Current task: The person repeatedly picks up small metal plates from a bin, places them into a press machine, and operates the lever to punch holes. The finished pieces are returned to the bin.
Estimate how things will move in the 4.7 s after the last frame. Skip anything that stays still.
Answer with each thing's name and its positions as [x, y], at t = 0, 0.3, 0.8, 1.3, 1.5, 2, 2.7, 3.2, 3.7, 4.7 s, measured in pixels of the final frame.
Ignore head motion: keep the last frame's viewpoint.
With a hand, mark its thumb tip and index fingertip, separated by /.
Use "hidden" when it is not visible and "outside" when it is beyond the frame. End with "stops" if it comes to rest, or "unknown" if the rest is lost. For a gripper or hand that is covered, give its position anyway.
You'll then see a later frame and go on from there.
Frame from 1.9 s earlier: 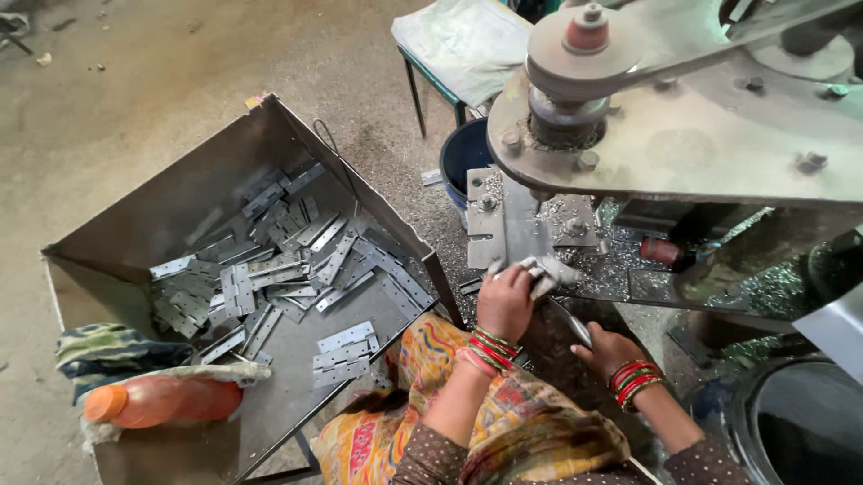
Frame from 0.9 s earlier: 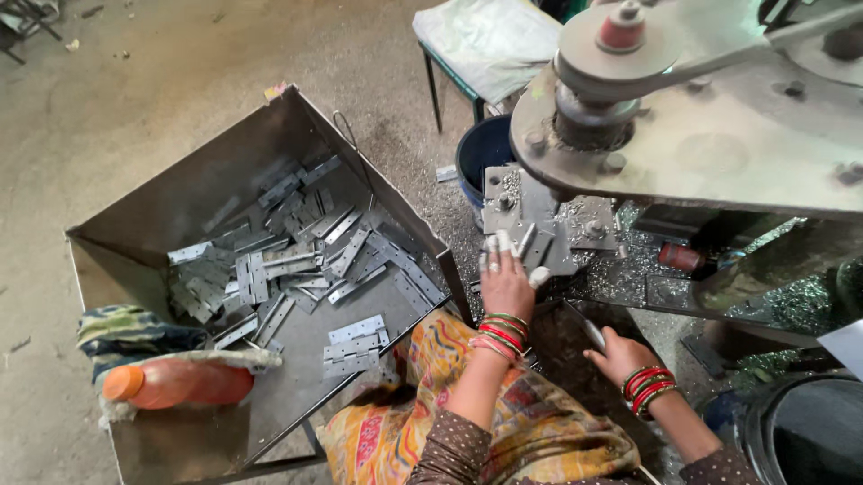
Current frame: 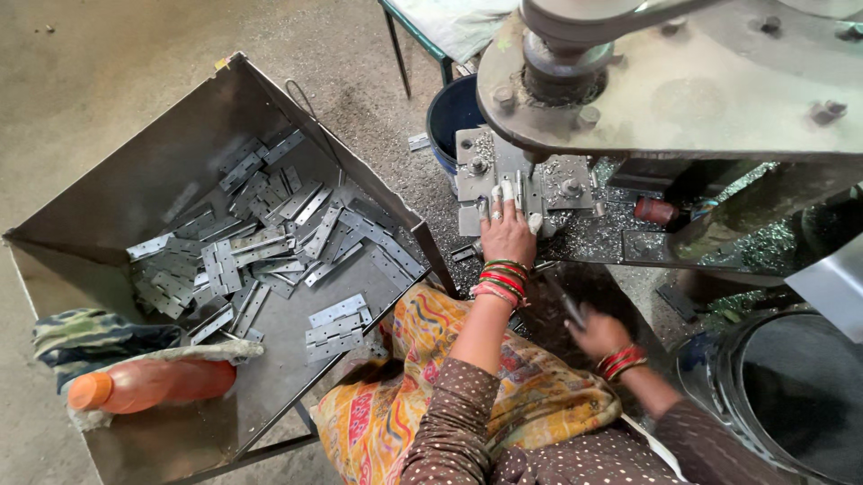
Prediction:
steel butt hinge: [519, 197] [520, 191] [517, 179] [518, 163] [517, 166] [516, 161] [515, 151] stops
steel butt hinge: [334, 338] [334, 338] [334, 338] [334, 338] [334, 338] [334, 338] [334, 338] [346, 326] [384, 273] [525, 196]
metal press lever: [572, 310] [569, 312] [572, 310] [578, 304] [572, 312] [575, 310] [617, 277] [617, 270] [588, 287] [576, 300]
left hand: [524, 221]/[513, 207] [525, 231]/[514, 221] [523, 218]/[514, 206] [522, 209]/[516, 196] [523, 217]/[518, 205] [521, 201]/[513, 189] [409, 311]/[378, 288] [374, 319]/[368, 314] [377, 279]/[368, 252] [526, 221]/[516, 205]
right hand: [562, 317]/[580, 308] [558, 318]/[576, 300] [556, 318]/[575, 303] [564, 313]/[587, 306] [557, 319]/[575, 304] [564, 317]/[583, 306] [606, 296]/[632, 292] [605, 289]/[631, 285] [578, 304]/[598, 294] [564, 312]/[585, 304]

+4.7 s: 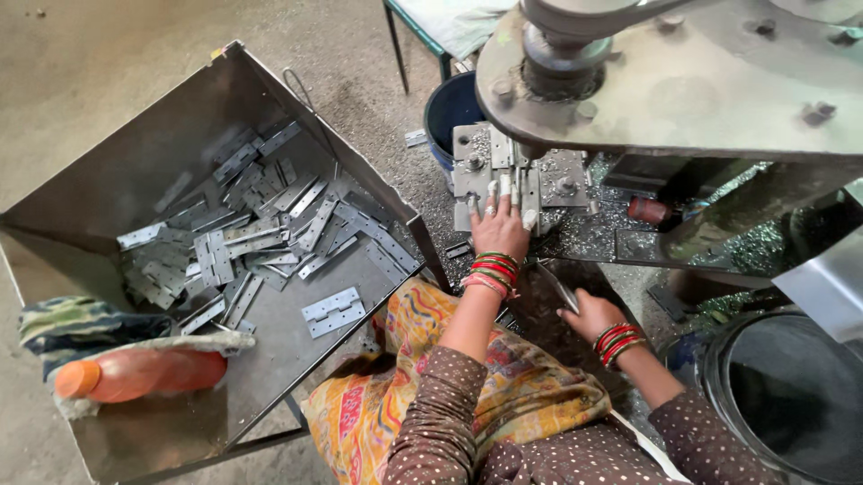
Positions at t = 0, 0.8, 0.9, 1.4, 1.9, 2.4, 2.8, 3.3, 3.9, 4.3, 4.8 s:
steel butt hinge: [519, 193] [516, 189] [516, 190] [513, 173] [515, 163] [514, 158] [515, 156] [513, 155] [521, 217] [523, 194] [497, 202]
left hand: [520, 218]/[511, 202] [518, 221]/[509, 211] [517, 224]/[508, 214] [515, 216]/[509, 203] [515, 213]/[511, 208] [515, 204]/[512, 196] [517, 206]/[514, 200] [509, 189]/[509, 185] [521, 252]/[519, 233] [524, 218]/[519, 211] [505, 227]/[476, 204]

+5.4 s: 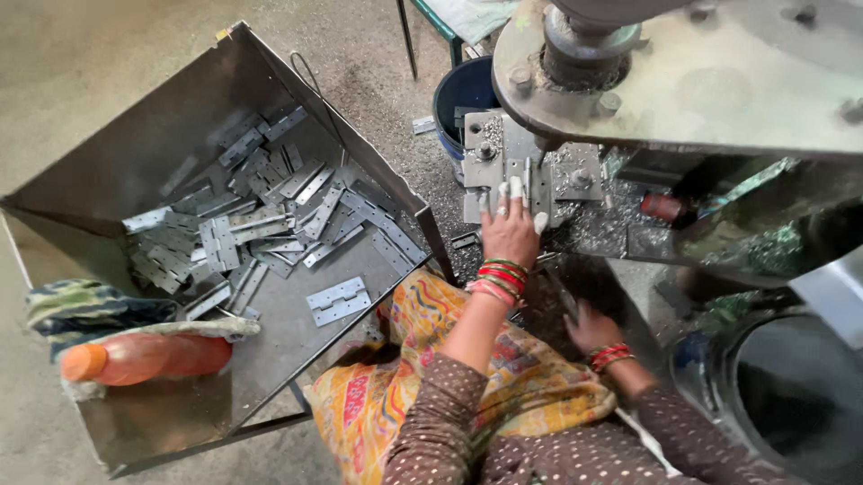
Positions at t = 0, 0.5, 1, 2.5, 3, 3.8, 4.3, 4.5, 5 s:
steel butt hinge: [527, 185] [523, 169] [525, 165] [522, 138] stops
steel butt hinge: [338, 300] [338, 300] [338, 300] [338, 300] [356, 305] [523, 202] [529, 189] stops
metal press lever: [568, 304] [577, 292] [578, 292] [611, 280] [595, 287] [575, 284] [576, 294] [572, 302] [569, 303]
left hand: [537, 217]/[521, 203] [528, 200]/[520, 191] [529, 211]/[520, 201] [381, 284]/[368, 261] [357, 309]/[337, 300] [527, 239]/[506, 210] [525, 227]/[521, 216] stops
right hand: [556, 306]/[576, 298] [563, 305]/[586, 297] [563, 307]/[586, 299] [599, 299]/[622, 293] [586, 304]/[606, 298] [565, 302]/[588, 290] [562, 306]/[584, 297] [558, 309]/[576, 296] [554, 306]/[573, 298]

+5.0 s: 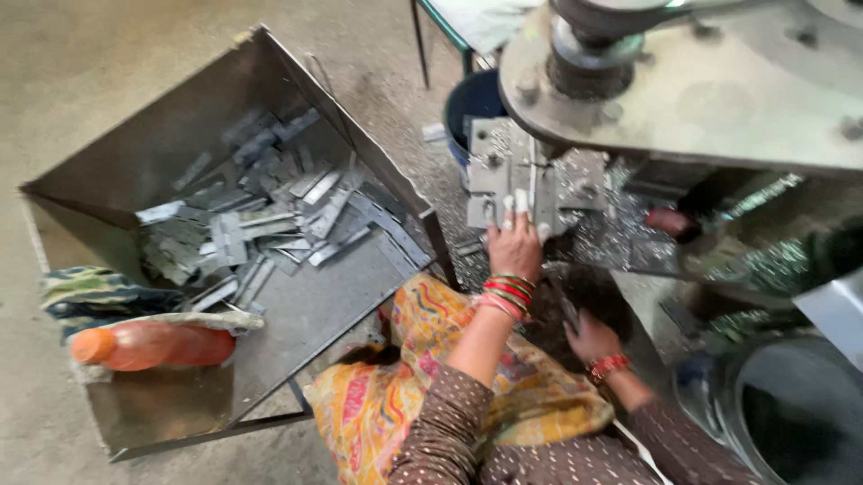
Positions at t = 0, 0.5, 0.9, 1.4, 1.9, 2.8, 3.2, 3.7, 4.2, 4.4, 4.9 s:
steel butt hinge: [533, 193] [529, 179] [531, 175] [533, 167] [533, 163] [531, 155] [531, 157] [531, 187] [541, 213] [518, 206] [520, 195]
metal press lever: [570, 314] [579, 298] [572, 312] [574, 310] [570, 313] [575, 307] [569, 315] [577, 296] stops
left hand: [531, 234]/[526, 223] [534, 215]/[524, 205] [530, 224]/[524, 214] [529, 206]/[526, 196] [529, 205]/[527, 197] [527, 192]/[525, 189] [525, 191]/[524, 187] [533, 231]/[527, 223] [524, 235]/[516, 219] [507, 218]/[502, 200] [518, 216]/[517, 193]

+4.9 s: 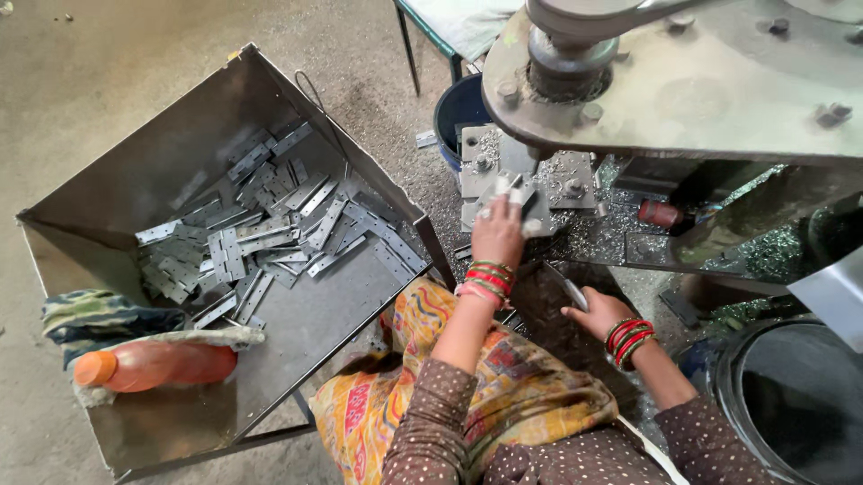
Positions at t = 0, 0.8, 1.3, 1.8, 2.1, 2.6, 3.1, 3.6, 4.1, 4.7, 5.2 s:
steel butt hinge: [512, 197] [523, 196] [525, 198] [525, 192] [521, 179] [521, 174] [524, 167] [523, 170] hidden hidden [521, 148]
metal press lever: [576, 295] [577, 303] [578, 294] [574, 311] [577, 299] [578, 298] [573, 311] [567, 313] [524, 270] [547, 270] [608, 270]
left hand: [512, 217]/[510, 195] [529, 230]/[519, 217] [527, 230]/[520, 222] [528, 232]/[519, 221] [527, 214]/[518, 207] [522, 223]/[517, 215] [525, 219]/[520, 210] [516, 211]/[514, 207] [492, 277]/[488, 265] [468, 286]/[470, 276] [410, 314]/[423, 299]
right hand: [564, 309]/[585, 304] [563, 315]/[584, 311] [562, 312]/[586, 303] [559, 318]/[582, 306] [560, 310]/[584, 305] [562, 312]/[585, 305] [559, 318]/[578, 310] [553, 316]/[566, 303] [536, 274]/[539, 288] [567, 268]/[564, 288] [617, 285]/[628, 281]

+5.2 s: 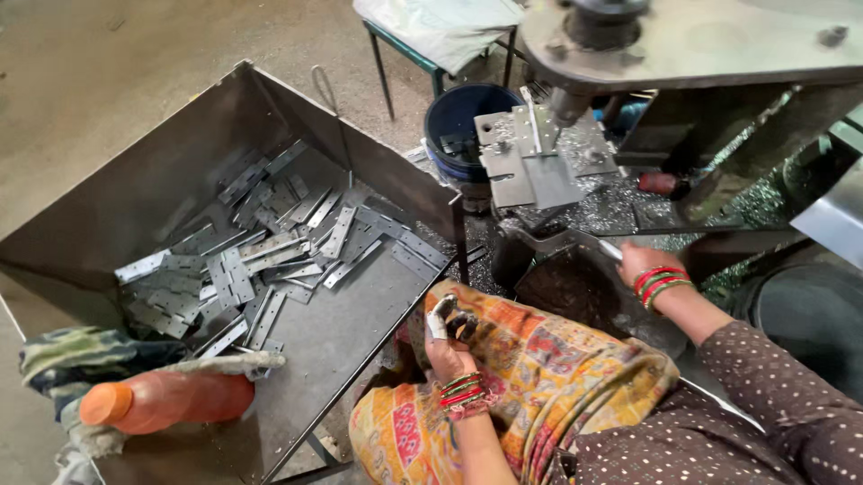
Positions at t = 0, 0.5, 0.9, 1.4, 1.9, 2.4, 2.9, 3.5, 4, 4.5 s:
steel butt hinge: [337, 233] [337, 233] [337, 233] [337, 233] [347, 233] [366, 256] [428, 266] [553, 185] [544, 174] [542, 171]
metal press lever: [611, 251] [648, 248] [650, 247] [633, 263] [660, 286] [645, 268] [608, 267] [587, 276] [589, 271] [589, 287]
left hand: [432, 316]/[442, 301] [457, 315]/[464, 297] [453, 296]/[448, 282] [421, 278]/[390, 267] [366, 259]/[339, 243] [383, 283]/[353, 274] [418, 293]/[399, 281] [544, 242]/[513, 224] [540, 219]/[529, 208] [545, 210]/[530, 206]
right hand: [623, 263]/[631, 258] [656, 266]/[668, 259] [646, 270]/[669, 256] [629, 282]/[647, 270] [650, 298]/[667, 289] [637, 284]/[658, 279] [600, 286]/[620, 281] [581, 296]/[602, 280] [583, 292]/[604, 278] [577, 301]/[595, 281]

